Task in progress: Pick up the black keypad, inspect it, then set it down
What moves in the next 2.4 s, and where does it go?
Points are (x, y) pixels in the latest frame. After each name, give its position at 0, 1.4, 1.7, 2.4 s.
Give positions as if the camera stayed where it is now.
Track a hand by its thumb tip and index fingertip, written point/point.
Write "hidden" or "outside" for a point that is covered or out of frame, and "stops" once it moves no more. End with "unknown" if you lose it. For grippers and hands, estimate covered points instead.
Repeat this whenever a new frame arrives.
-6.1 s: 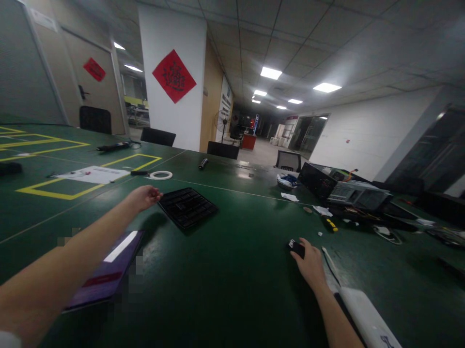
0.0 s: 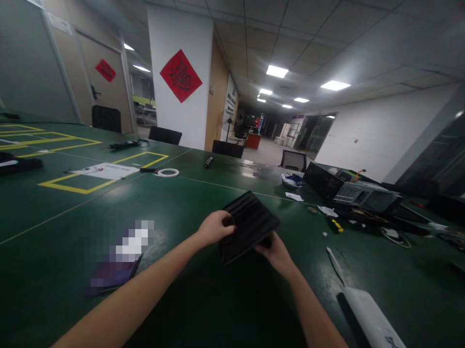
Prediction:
black keypad: (248, 225) (193, 204) (193, 204) (199, 207)
small black computer mouse: (266, 242) (306, 248) stops
left hand: (232, 226)/(232, 220) (138, 203)/(134, 208) (166, 188)/(169, 190) (195, 209)/(192, 207)
right hand: (255, 244)/(259, 226) (304, 249)/(309, 240) stops

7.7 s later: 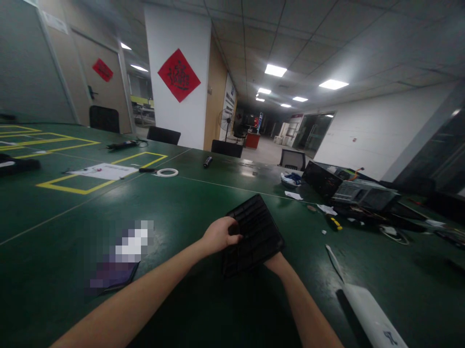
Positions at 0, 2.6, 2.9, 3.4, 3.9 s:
black keypad: (252, 235) (193, 202) (238, 209) (253, 246) (250, 246)
small black computer mouse: hidden (301, 243) (268, 236) hidden hidden
left hand: (238, 234)/(236, 225) (190, 205)/(186, 204) (229, 215)/(227, 213) (242, 246)/(242, 233) (224, 228)/(226, 221)
right hand: (253, 240)/(251, 229) (301, 246)/(303, 237) (266, 242)/(265, 229) (254, 241)/(250, 233) (258, 233)/(248, 229)

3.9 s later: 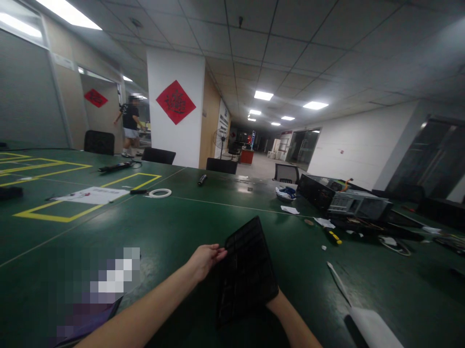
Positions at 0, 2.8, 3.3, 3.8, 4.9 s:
black keypad: (247, 271) (249, 270) (249, 269) (248, 270) (192, 228)
left hand: (219, 252)/(221, 244) (234, 261)/(235, 263) (227, 257)/(231, 255) (235, 276)/(238, 258) (155, 217)/(157, 211)
right hand: (254, 255)/(244, 251) (257, 267)/(249, 265) (254, 269)/(250, 260) (256, 263)/(244, 261) (296, 260)/(300, 251)

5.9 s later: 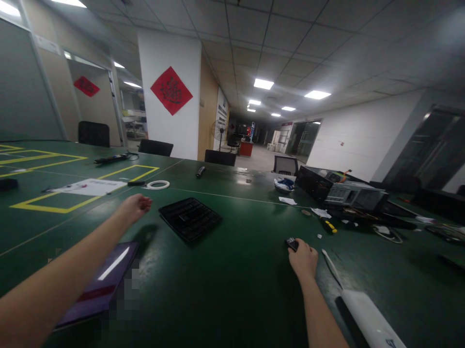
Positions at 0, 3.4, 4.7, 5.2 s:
black keypad: (190, 218) (251, 256) stops
left hand: (147, 199)/(151, 202) (232, 251)/(232, 257) (234, 247)/(231, 253) (229, 246)/(231, 245)

